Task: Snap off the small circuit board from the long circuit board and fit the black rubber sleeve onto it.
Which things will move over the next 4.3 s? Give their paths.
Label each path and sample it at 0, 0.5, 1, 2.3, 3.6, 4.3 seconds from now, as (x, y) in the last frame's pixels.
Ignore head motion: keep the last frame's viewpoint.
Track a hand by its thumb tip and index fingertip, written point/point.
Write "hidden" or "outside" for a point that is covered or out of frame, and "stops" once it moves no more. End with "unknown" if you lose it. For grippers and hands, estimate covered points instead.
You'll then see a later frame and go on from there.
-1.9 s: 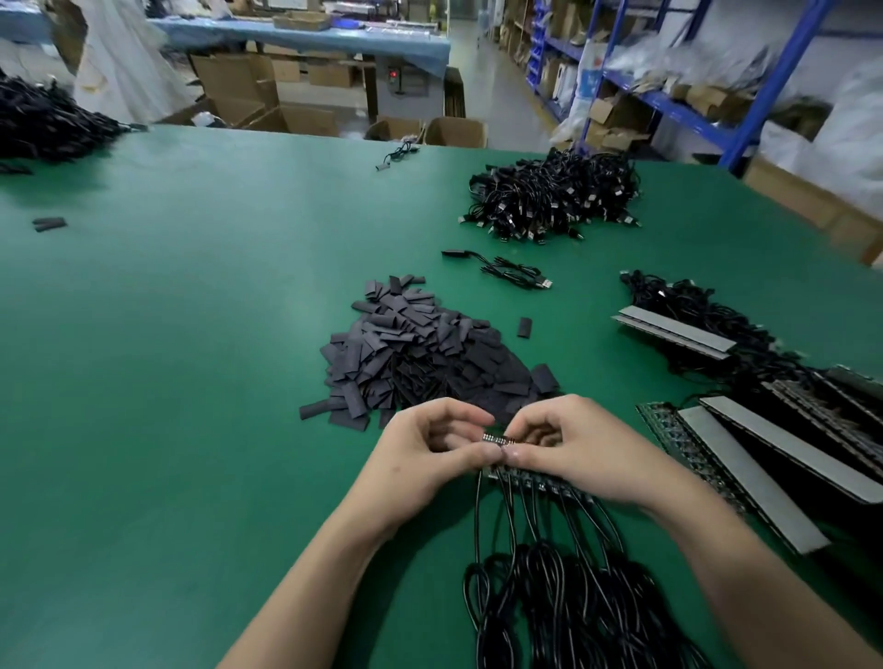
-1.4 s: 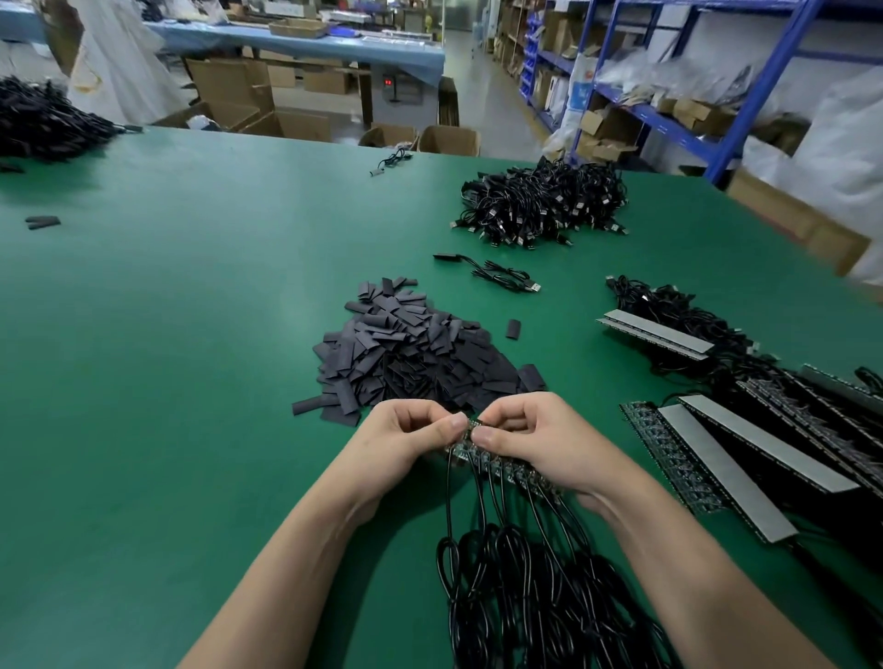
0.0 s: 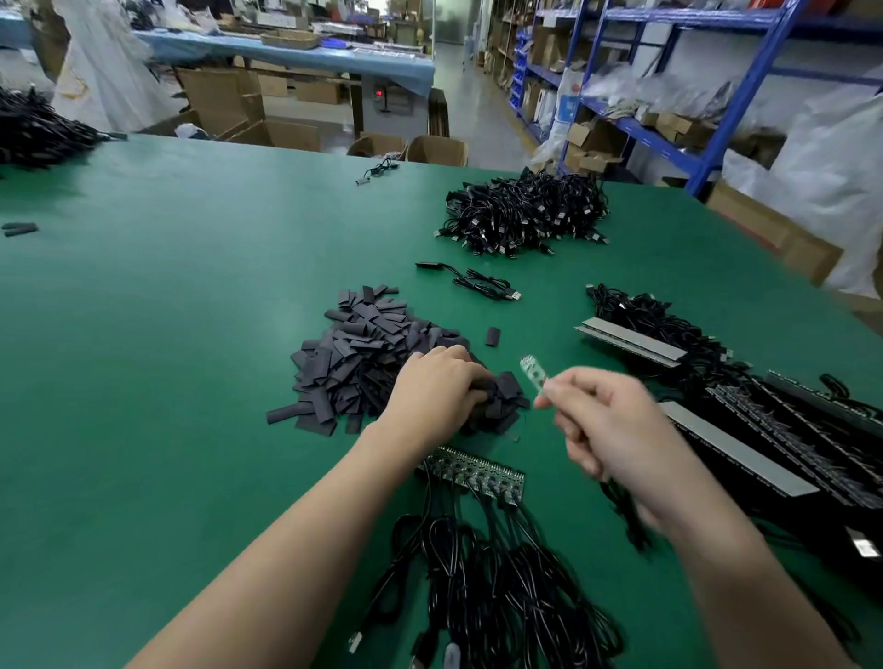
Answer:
small circuit board with USB cable: (534, 372) (516, 403) (513, 412) (488, 457) (488, 457) (498, 443)
black rubber sleeve: hidden hidden (478, 442) (459, 448) (465, 454) (482, 434)
left hand: (489, 383)/(498, 364) (490, 377)/(489, 375) (479, 434)/(488, 430) (468, 456)/(472, 433) (475, 460)/(477, 441) (466, 438)/(463, 409)
right hand: (548, 387)/(539, 415) (526, 408)/(522, 438) (487, 433)/(483, 447) (503, 449)/(510, 501) (497, 460)/(490, 478) (505, 444)/(497, 470)

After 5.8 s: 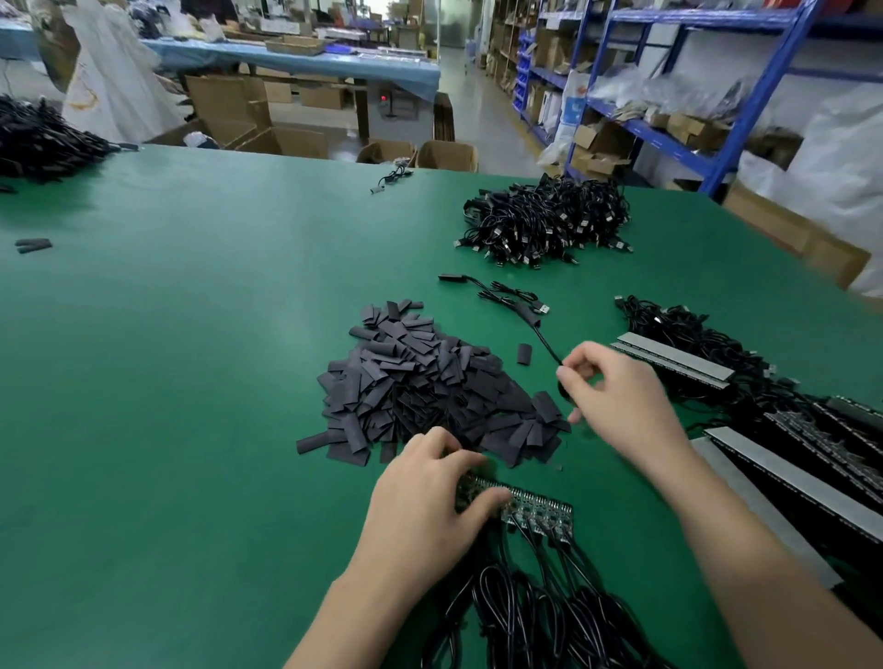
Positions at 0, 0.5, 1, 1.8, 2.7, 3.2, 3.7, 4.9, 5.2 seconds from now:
long circuit board with black cables: (521, 508) (521, 505) (522, 513) (515, 514) (523, 524) (540, 529) stops
small circuit board with USB cable: (533, 323) (493, 300) stops
black rubber sleeve: (524, 313) (449, 284) stops
small circuit board with USB cable: hidden hidden (490, 489) (486, 492) (496, 480) (543, 491) (608, 417) (592, 420) (585, 425)
left hand: (518, 487)/(492, 451) (495, 473)/(485, 468) (502, 477)/(498, 458) (495, 477)/(498, 481) (507, 478)/(501, 477) (551, 495)/(550, 491) (607, 411)/(609, 414) (565, 409)/(539, 385) (558, 401)/(551, 390)
right hand: (562, 369)/(564, 381) (506, 282)/(508, 275) (494, 486)/(497, 478) (492, 486)/(496, 493) (514, 478)/(496, 465) (535, 463)/(521, 478) (597, 423)/(556, 408) (600, 424)/(581, 446) (589, 425)/(586, 436)

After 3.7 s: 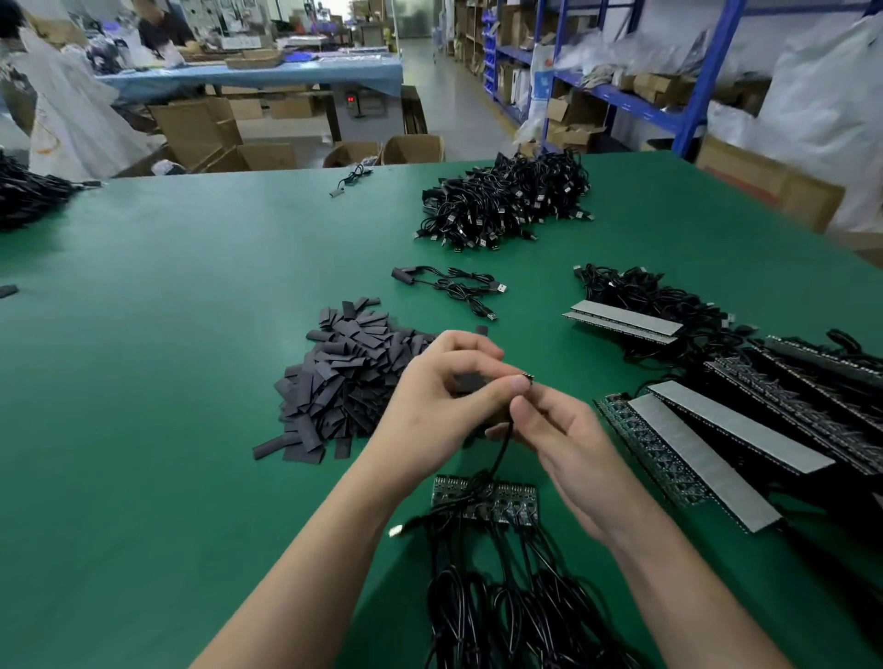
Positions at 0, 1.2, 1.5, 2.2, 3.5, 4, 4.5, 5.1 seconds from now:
small circuit board with USB cable: (523, 385) (536, 391) (529, 397) (481, 433) (477, 434) (476, 432) (464, 450) (466, 450)
black rubber sleeve: hidden hidden (504, 391) hidden (459, 453) (436, 446) (441, 450) (443, 451)
left hand: (523, 379)/(524, 382) (514, 384)/(492, 364) (506, 377)/(502, 367) (465, 454)/(479, 434) (447, 458)/(468, 446) (444, 460)/(446, 436) stops
right hand: (508, 392)/(476, 383) (544, 394)/(528, 418) (534, 396)/(531, 408) (469, 436)/(464, 450) (468, 442)/(467, 462) (483, 423)/(474, 458) (472, 442)/(478, 478) (473, 440)/(479, 475)

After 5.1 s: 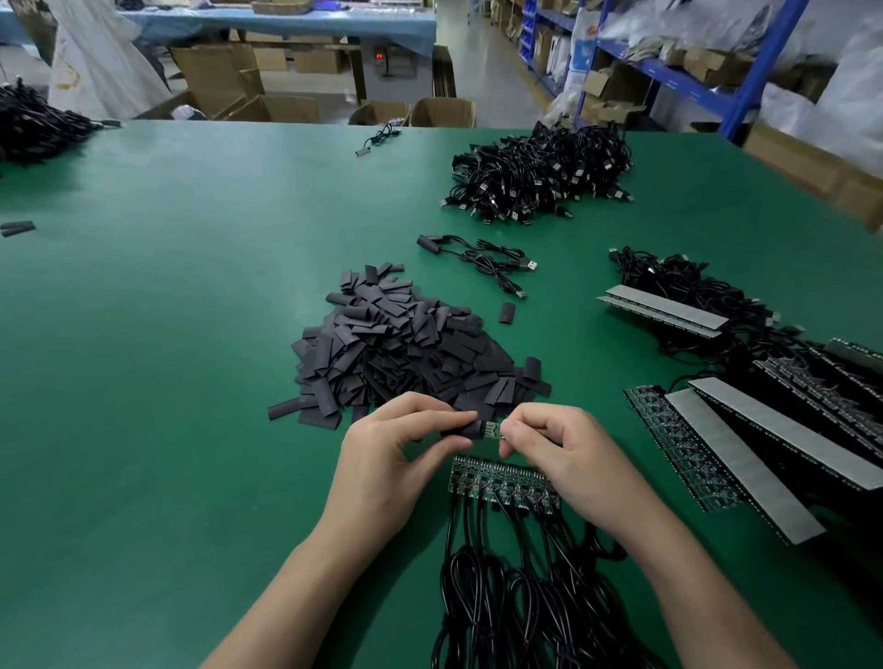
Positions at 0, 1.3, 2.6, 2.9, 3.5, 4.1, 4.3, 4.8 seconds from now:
black rubber sleeve: (468, 429) (468, 435) (467, 436) (470, 436) (472, 439) (475, 436) (471, 424) (474, 410)
left hand: (467, 441)/(472, 413) (471, 443)/(475, 417) (470, 444)/(475, 420) (473, 444)/(477, 420) (474, 447)/(478, 424) (476, 443)/(479, 419) (471, 436)/(473, 403) (455, 420)/(452, 401)

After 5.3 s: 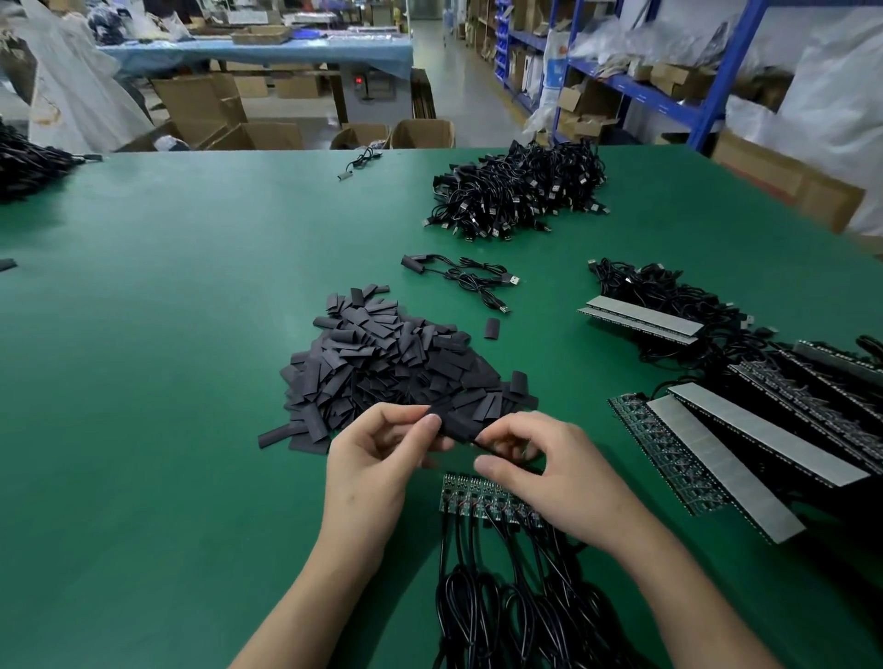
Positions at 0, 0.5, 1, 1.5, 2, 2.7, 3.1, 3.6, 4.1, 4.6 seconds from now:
long circuit board with black cables: (491, 501) (491, 501) (492, 501) (492, 499) (487, 497) (471, 492) (471, 492) (472, 494) (488, 494) (489, 501)
small circuit board with USB cable: (472, 433) (437, 392) (473, 269) (463, 270) stops
black rubber sleeve: (455, 422) (413, 393) (406, 262) (413, 262) stops
small circuit board with USB cable: hidden hidden hidden hidden (450, 482) (437, 480) (439, 478) (439, 479) (430, 463) (542, 346)
left hand: (433, 423)/(432, 418) (394, 406)/(393, 404) (476, 479)/(462, 457) (468, 508)/(460, 467) (460, 469)/(457, 466) (446, 462)/(447, 467) (447, 462)/(452, 471) (449, 465)/(449, 474) (428, 449)/(438, 453) (485, 351)/(499, 349)
right hand: (474, 463)/(478, 453) (516, 444)/(519, 451) (498, 277)/(502, 276) (477, 293)/(476, 279) (460, 470)/(458, 478) (449, 468)/(449, 476) (452, 468)/(450, 474) (453, 470)/(452, 478) (456, 463)/(451, 472) (536, 390)/(521, 430)

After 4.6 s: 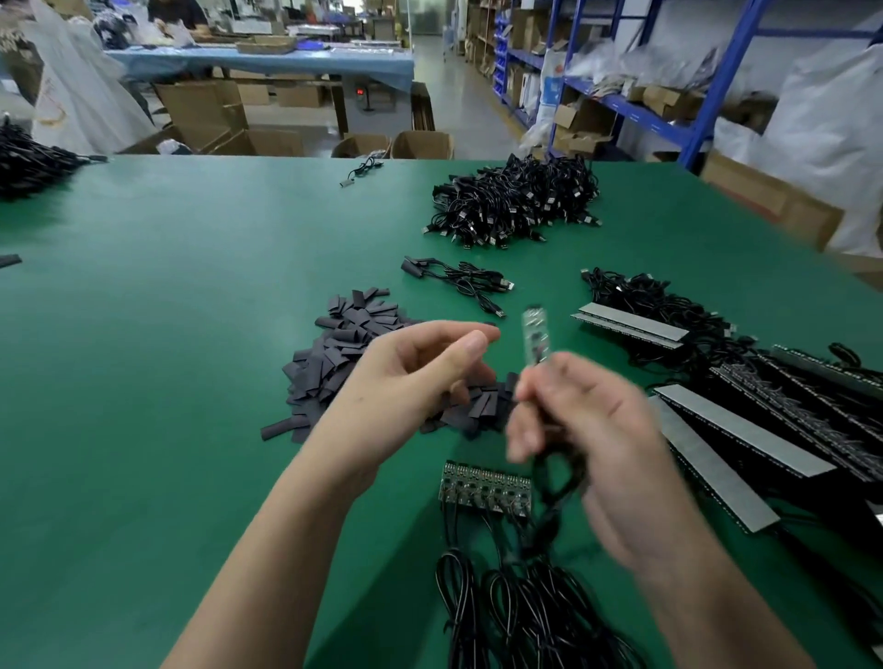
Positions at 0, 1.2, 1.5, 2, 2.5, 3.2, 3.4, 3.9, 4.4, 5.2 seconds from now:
small circuit board with USB cable: (535, 338) (532, 395) (499, 430) (487, 446) (482, 455) (481, 460) (481, 462) (484, 468) (492, 464) (495, 467)
black rubber sleeve: hidden (471, 390) (446, 439) (453, 445) (450, 447) (450, 455) (453, 455) (457, 460) (463, 461) (472, 465)
left hand: (483, 344)/(495, 344) (477, 395)/(480, 378) (445, 449)/(454, 429) (450, 453)/(459, 435) (449, 454)/(459, 434) (449, 462)/(456, 439) (453, 457)/(459, 439) (457, 463)/(463, 446) (463, 467)/(465, 446) (473, 465)/(474, 449)
right hand: (530, 378)/(515, 414) (542, 403)/(542, 436) (509, 436)/(520, 469) (501, 452)/(505, 482) (491, 461)/(502, 488) (491, 465)/(493, 490) (492, 468)/(491, 492) (492, 477)/(497, 502) (498, 466)/(496, 482) (493, 465)/(488, 472)

